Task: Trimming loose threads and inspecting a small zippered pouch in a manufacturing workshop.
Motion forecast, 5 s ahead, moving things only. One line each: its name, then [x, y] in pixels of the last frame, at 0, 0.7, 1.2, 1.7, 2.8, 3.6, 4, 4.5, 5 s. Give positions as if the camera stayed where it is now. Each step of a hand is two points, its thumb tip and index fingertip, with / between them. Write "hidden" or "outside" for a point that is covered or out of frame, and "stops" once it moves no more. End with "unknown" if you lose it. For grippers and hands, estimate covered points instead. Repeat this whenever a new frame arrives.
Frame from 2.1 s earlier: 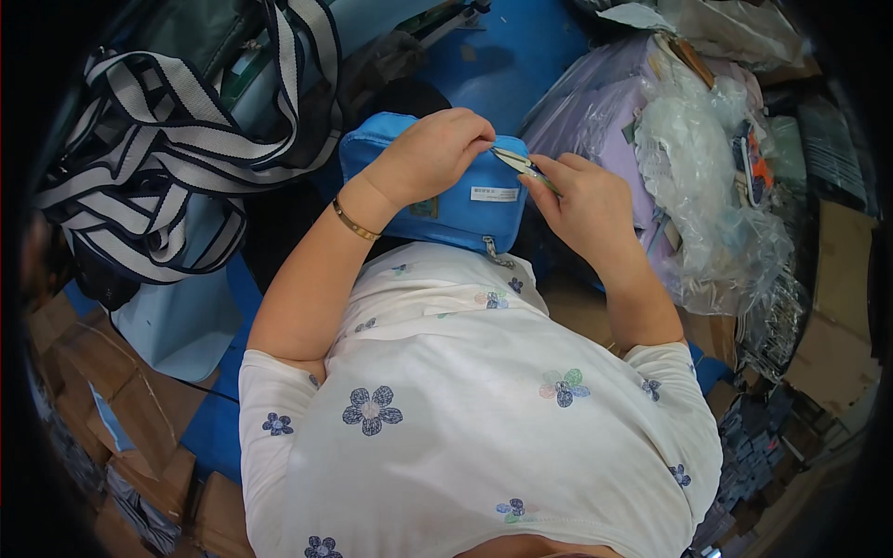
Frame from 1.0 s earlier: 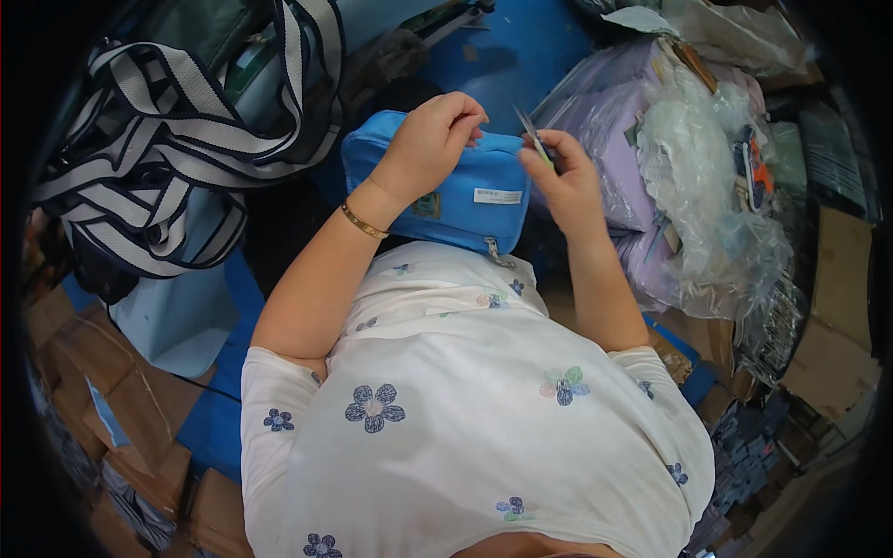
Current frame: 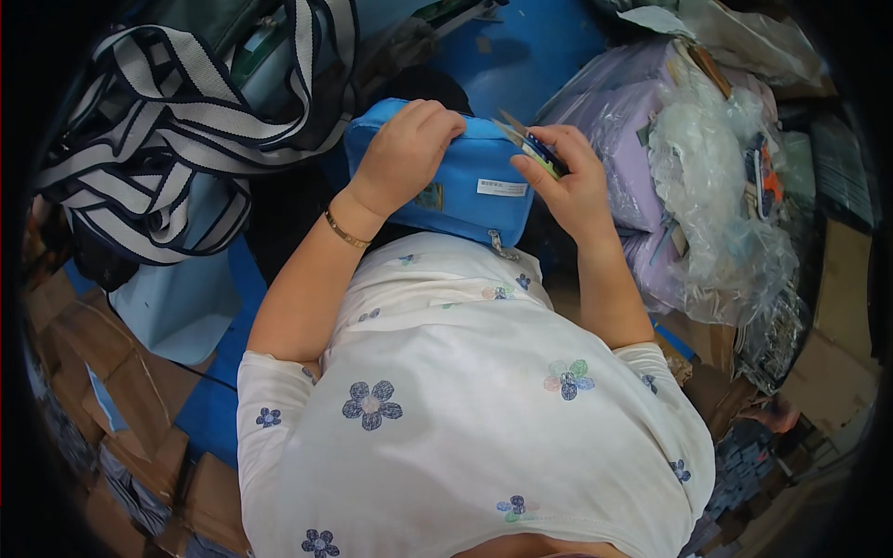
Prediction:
blue zippered pouch: [444, 176] [444, 177] [444, 177] [450, 178] [449, 177] [450, 178] [449, 171] [456, 148] [467, 137]
thread snips: [532, 145] [511, 148] [512, 151] [531, 147] [511, 136] [488, 130] [525, 143] [538, 199] [557, 186]
left hand: [456, 132]/[459, 126] [460, 132]/[463, 124] [462, 135]/[465, 127] [431, 104]/[434, 102] [439, 120]/[435, 117] [444, 114]/[439, 113] [382, 78]/[387, 69] [368, 119]/[374, 109] [477, 197]/[482, 164]
right hand: [517, 159]/[530, 132] [513, 163]/[522, 142] [516, 161]/[524, 146] [507, 166]/[517, 143] [506, 155]/[518, 122] [489, 143]/[495, 119] [508, 164]/[516, 140] [535, 181]/[539, 175] [530, 177]/[555, 168]

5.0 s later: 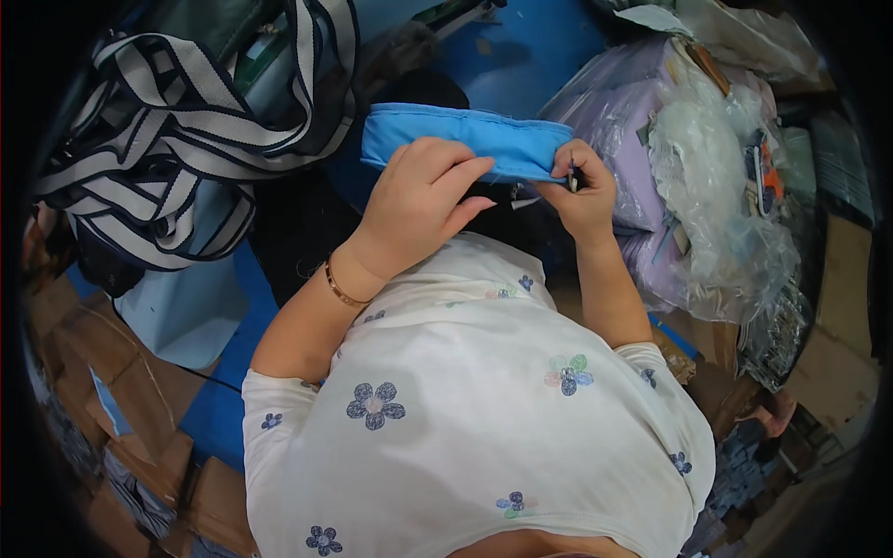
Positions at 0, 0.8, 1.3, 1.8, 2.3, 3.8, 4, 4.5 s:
blue zippered pouch: [469, 141] [473, 158] [477, 159] [473, 157] [475, 164] [475, 195] stops
thread snips: [558, 187] [563, 166] [561, 170] [553, 170] [554, 189] [547, 160] [540, 160] [539, 163]
left hand: [480, 199]/[484, 167] [504, 168]/[498, 169] [502, 157]/[498, 154] [504, 156]/[499, 152] [410, 89]/[417, 80] [496, 132]/[494, 137] stops
right hand: [532, 179]/[555, 170] [555, 183]/[567, 158] [562, 187]/[572, 165] [562, 182]/[567, 160] [551, 190]/[554, 173] [555, 172]/[551, 142] [549, 174]/[547, 148] [551, 176]/[549, 152]

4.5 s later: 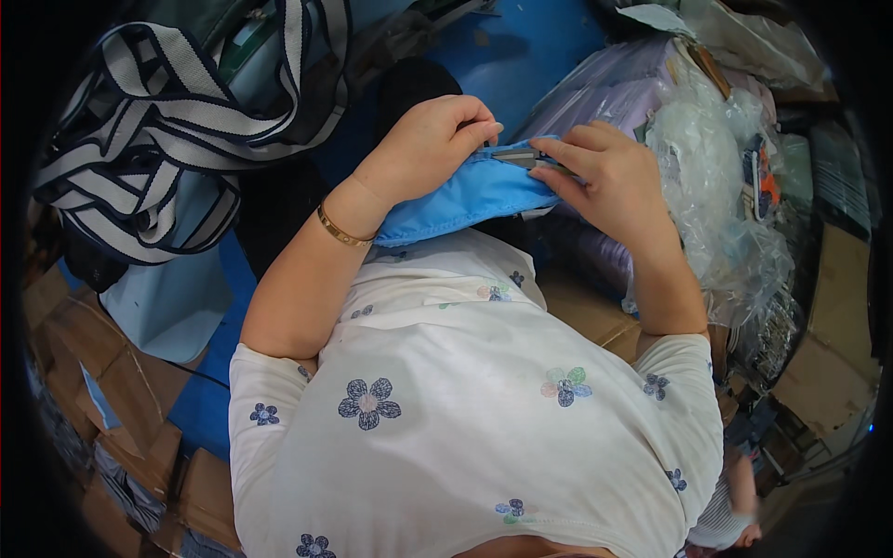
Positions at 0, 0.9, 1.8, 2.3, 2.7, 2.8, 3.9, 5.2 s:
blue zippered pouch: [467, 193] [461, 195] [453, 188] [456, 182] [470, 175] [473, 173] [467, 197] [467, 203]
thread snips: [534, 159] [536, 128] [498, 161] [524, 130] [557, 128] [561, 128] [555, 150] [490, 190]
left hand: [494, 129]/[490, 136] [444, 159]/[430, 160] [448, 134]/[446, 135] [436, 118]/[438, 119] [350, 119]/[357, 120] [345, 136]/[356, 136] [418, 178]/[423, 167] [429, 175]/[413, 165]
right hand: [546, 172]/[544, 147] [528, 143]/[540, 121] [502, 175]/[506, 150] [520, 145]/[534, 125] [539, 146]/[546, 126] [543, 145]/[549, 125] [539, 168]/[549, 143] [492, 206]/[491, 172]

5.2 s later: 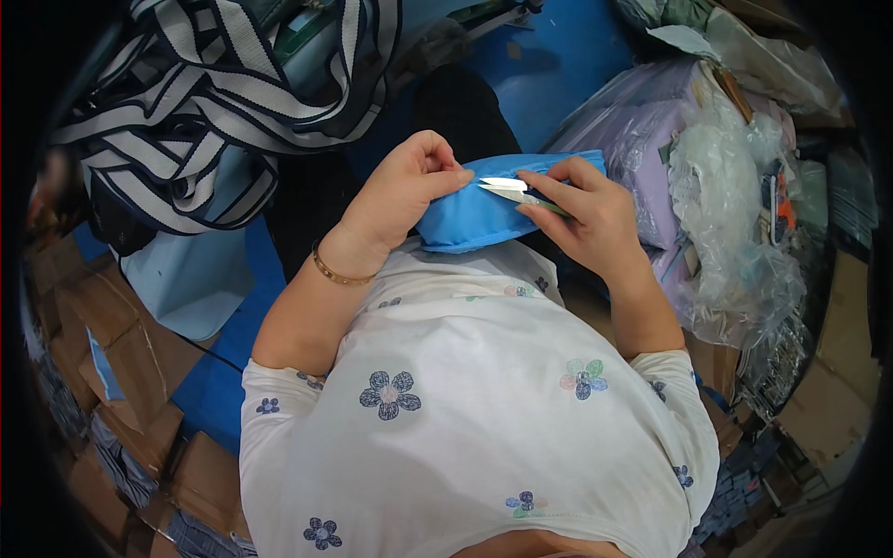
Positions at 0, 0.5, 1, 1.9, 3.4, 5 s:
blue zippered pouch: [502, 205] [502, 204] [510, 194] [506, 210] [551, 176] [484, 181]
thread snips: [525, 194] [521, 192] [604, 148] [617, 167] [598, 110] [571, 109]
left hand: [468, 176]/[453, 165] [470, 174]/[454, 166] [455, 163]/[451, 154] [438, 166]/[451, 173] [503, 169]/[534, 113] [446, 132]/[461, 119]
right hand: [526, 210]/[527, 177] [523, 206]/[523, 176] [587, 157]/[599, 144] [591, 181]/[598, 157] [579, 137]/[577, 112] [542, 124]/[557, 123]

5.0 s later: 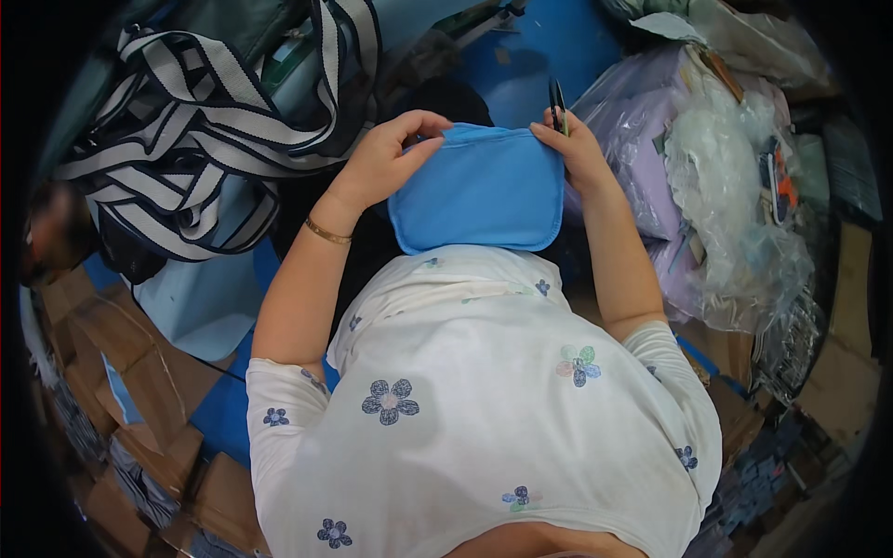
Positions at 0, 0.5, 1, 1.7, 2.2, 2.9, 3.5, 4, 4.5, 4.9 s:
thread snips: [558, 109] [548, 110] [532, 121] [493, 142] [513, 137] [513, 145] [510, 149] [573, 124] [563, 137] [570, 140]
left hand: [437, 144]/[450, 129] [442, 141]/[441, 136] [453, 147]/[446, 141] [454, 148]/[447, 143] [448, 134]/[441, 131] [462, 129]/[457, 130] [466, 131]/[462, 133] [464, 128]/[467, 121] [464, 146]/[465, 139] [368, 134]/[366, 130]
right hand: [531, 127]/[546, 124] [525, 126]/[539, 126] [523, 128]/[540, 108] [503, 154]/[500, 134] [515, 149]/[515, 123] [517, 157]/[515, 129] [514, 161]/[509, 129] [550, 136]/[563, 121] [543, 150]/[547, 142] [550, 145]/[551, 140]

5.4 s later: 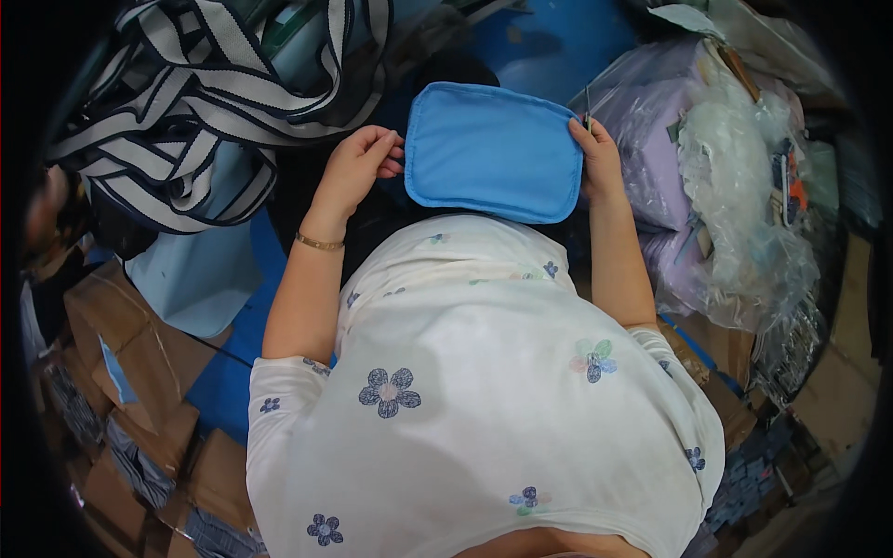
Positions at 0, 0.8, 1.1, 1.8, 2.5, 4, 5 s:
blue zippered pouch: [494, 152] [492, 153] [492, 149] [495, 146] [529, 123] [513, 138] [519, 146]
thread snips: [587, 112] [598, 116] [604, 141] [603, 147] [606, 153] [613, 109] hidden
left hand: [392, 133]/[401, 141] [407, 173]/[402, 176] [412, 181]/[406, 178] [420, 131]/[416, 141] [454, 170]/[453, 107] [450, 137]/[434, 142] [485, 220]/[471, 206]
right hand: [570, 124]/[569, 121] [591, 123]/[574, 123] [589, 138]/[578, 142] [582, 149]/[580, 150] [618, 132]/[605, 133] [593, 107]/[587, 101] [549, 116]/[525, 94]

